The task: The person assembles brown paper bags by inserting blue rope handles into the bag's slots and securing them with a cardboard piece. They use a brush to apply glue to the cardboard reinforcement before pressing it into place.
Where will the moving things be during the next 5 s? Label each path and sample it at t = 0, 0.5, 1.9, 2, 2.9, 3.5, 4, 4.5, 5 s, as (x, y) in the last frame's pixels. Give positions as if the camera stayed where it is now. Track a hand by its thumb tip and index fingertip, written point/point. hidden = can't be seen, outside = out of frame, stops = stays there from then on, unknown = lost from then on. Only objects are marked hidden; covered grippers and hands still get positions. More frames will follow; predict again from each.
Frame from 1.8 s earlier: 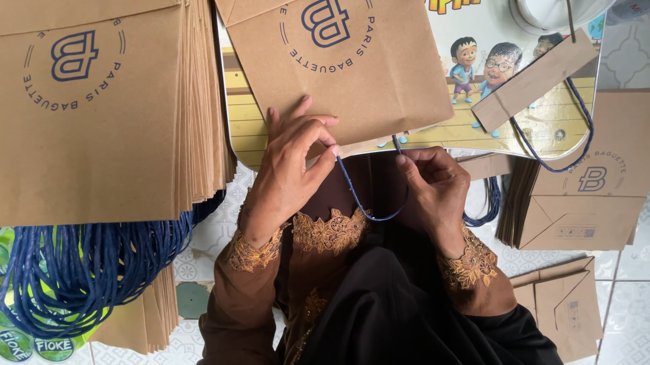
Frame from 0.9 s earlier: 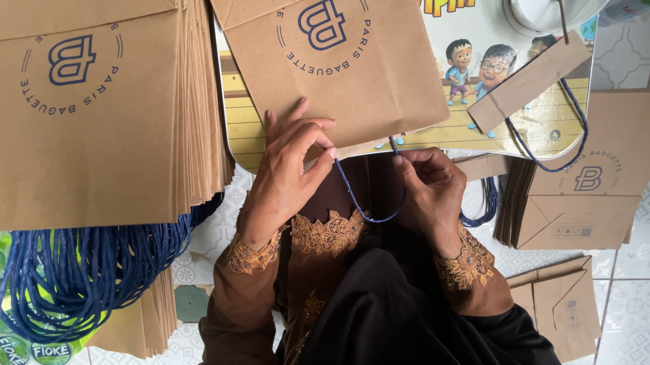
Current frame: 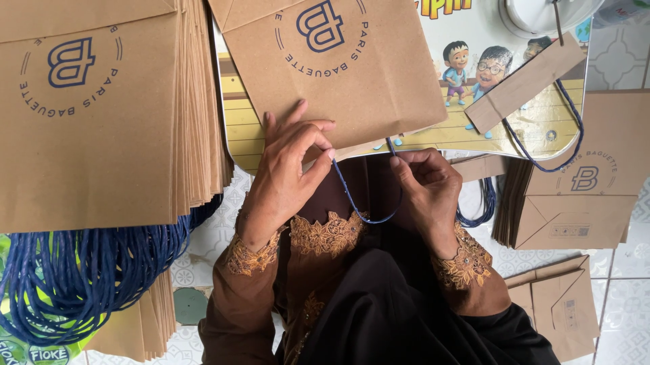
brown Paris Baguette paper bag: (325, 59) (325, 58) (325, 58) (325, 58) (324, 58) (329, 31) stops
blue rope handle with cardboard strip: (367, 185) (368, 184) (367, 184) (367, 184) (335, 179) stops
blue rope handle with cardboard strip: (527, 87) (527, 87) (527, 87) (527, 87) (527, 87) (527, 87) (527, 87) (523, 96) (526, 105)
left hand: (333, 155)/(328, 155) (333, 155)/(328, 155) (335, 156)/(329, 156) (335, 157)/(329, 156) (334, 165)/(342, 146) (362, 153)/(350, 111) (391, 165)/(356, 104) (404, 140)/(402, 93) (408, 142)/(403, 94)
right hand: (394, 157)/(401, 154) (395, 157)/(402, 154) (394, 157)/(401, 154) (394, 157)/(401, 154) (394, 166)/(409, 150) (354, 171)/(353, 131) (371, 169)/(369, 121) (518, 157)/(531, 142) (520, 152)/(535, 137)

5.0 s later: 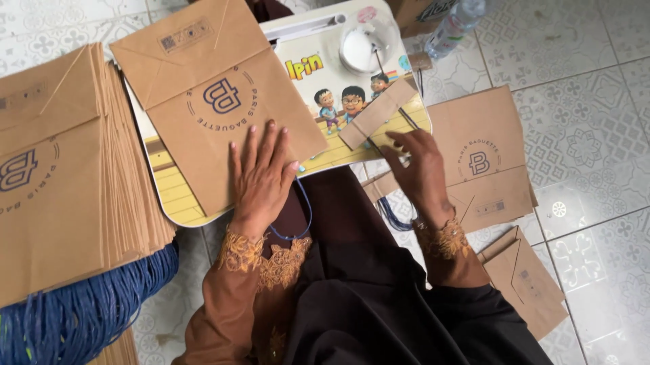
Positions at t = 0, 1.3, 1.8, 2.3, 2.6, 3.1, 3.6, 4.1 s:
blue rope handle with cardboard strip: (380, 116) (365, 105) (365, 105) (374, 106) stops
thin glue brush: (379, 62) (374, 64) (372, 67) (397, 101) (411, 95) (407, 92) (395, 104) (388, 117)
left hand: (298, 160)/(286, 129) (335, 176)/(326, 149) (362, 173)/(353, 140) (360, 172)/(352, 141) (361, 173)/(353, 143) (360, 171)/(352, 143) (354, 168)/(351, 144) (350, 165)/(350, 144)
right hand: (385, 148)/(388, 134) (395, 67)/(392, 64) (390, 71)/(390, 61) (414, 106)/(412, 101) (421, 108)/(420, 101) (415, 108)/(413, 103) (403, 113)/(399, 107) (398, 120)/(395, 115)

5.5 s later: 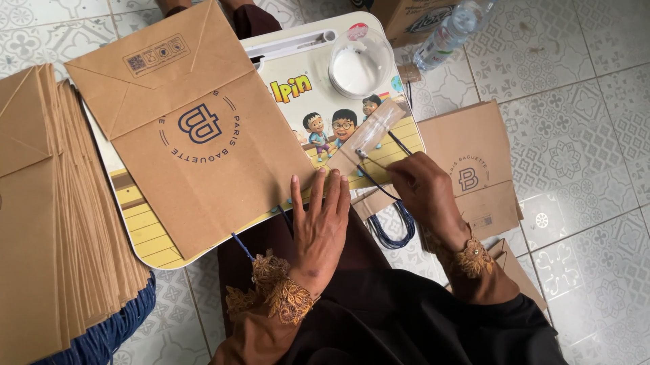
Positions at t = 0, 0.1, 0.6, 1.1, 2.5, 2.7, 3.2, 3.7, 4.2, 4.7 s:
thin glue brush: (376, 162) (388, 151) (388, 137) (355, 167) (366, 166) (359, 172) (384, 153) (389, 144) (365, 155) (370, 147)
right hand: (393, 171)/(391, 165) (401, 163)/(399, 157) (400, 155)/(396, 149) (372, 175)/(366, 171) (384, 169)/(380, 167) (380, 173)/(376, 170) (399, 163)/(394, 159) (399, 157)/(396, 153) (386, 159)/(381, 152) (390, 149)/(384, 144)

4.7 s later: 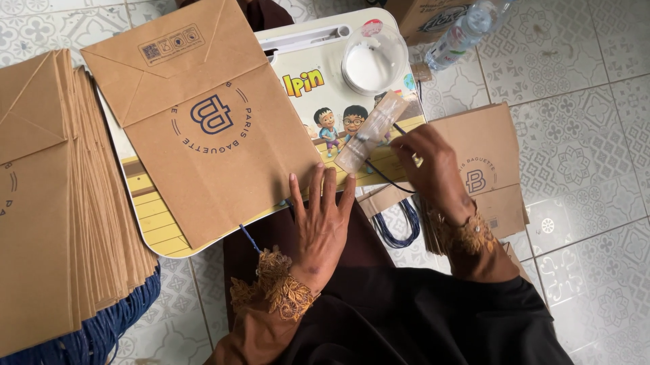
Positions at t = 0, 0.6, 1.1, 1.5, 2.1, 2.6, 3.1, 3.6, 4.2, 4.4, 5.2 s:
brown Paris Baguette paper bag: (206, 117) (206, 117) (206, 117) (206, 117) (206, 117) (214, 135) (216, 140) (213, 135) (215, 139) stops
blue rope handle with cardboard strip: (373, 133) (375, 134) (375, 134) (374, 133) (372, 138) (391, 136) (360, 204) (267, 215) (265, 204) stops
thin glue brush: (381, 143) (413, 124) (414, 113) (396, 112) (388, 73) stops
left hand: (342, 201)/(352, 177) (341, 202)/(352, 178) (341, 202)/(353, 178) (340, 202)/(353, 178) (342, 215)/(351, 182) (245, 231)/(226, 199) (219, 229)/(206, 197) (202, 220)/(204, 188) (213, 220)/(213, 189) (215, 219)/(215, 190) (220, 221)/(220, 195)
right hand: (400, 146)/(394, 140) (427, 139)/(424, 134) (427, 127)/(425, 122) (418, 122)/(416, 118) (406, 79)/(414, 72) (437, 160)/(436, 157) (398, 237)/(399, 230) (309, 241)/(312, 236) (298, 214)/(302, 206) stops

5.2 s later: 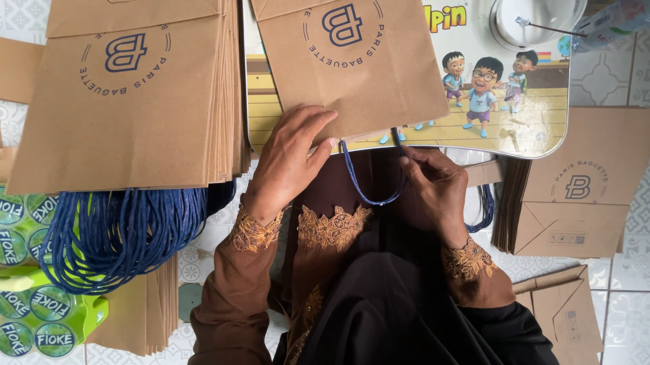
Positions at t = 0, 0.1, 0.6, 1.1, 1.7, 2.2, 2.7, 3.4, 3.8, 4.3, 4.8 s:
blue rope handle with cardboard strip: (369, 141) (368, 141) (368, 140) (368, 141) (369, 141) (367, 145) (374, 146) (366, 83) (363, 85) stops
left hand: (331, 139)/(337, 113) (330, 141)/(338, 115) (330, 144)/(339, 123) (330, 144)/(338, 124) (331, 145)/(338, 124) (331, 146)/(339, 125) (339, 156)/(349, 156) (326, 100)/(313, 119) (323, 96)/(296, 102) (312, 95)/(297, 101) (309, 95)/(294, 102)
right hand: (402, 158)/(407, 147) (401, 158)/(406, 148) (400, 159)/(405, 148) (401, 161)/(406, 148) (401, 161)/(406, 148) (375, 137)/(380, 104) (407, 125)/(397, 97) (400, 84)/(399, 81) (398, 87)/(404, 85) (405, 88)/(421, 88) (458, 38)/(462, 56)

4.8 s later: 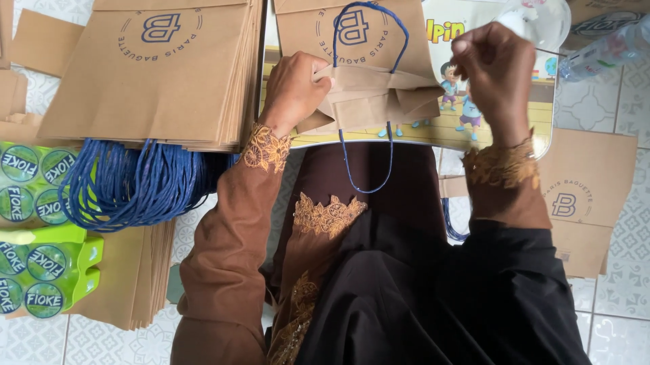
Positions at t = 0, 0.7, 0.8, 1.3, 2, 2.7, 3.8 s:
left hand: (319, 82)/(305, 83) (325, 86)/(306, 81) (323, 86)/(305, 81) (321, 89)/(309, 89) (320, 89)/(309, 90) (327, 89)/(306, 87) (329, 90)/(307, 90)
right hand: (453, 37)/(456, 55) (399, 77)/(434, 82) (398, 77)/(433, 81) (399, 77)/(417, 82) (400, 78)/(409, 83) (399, 80)/(414, 86) (402, 81)/(419, 91)

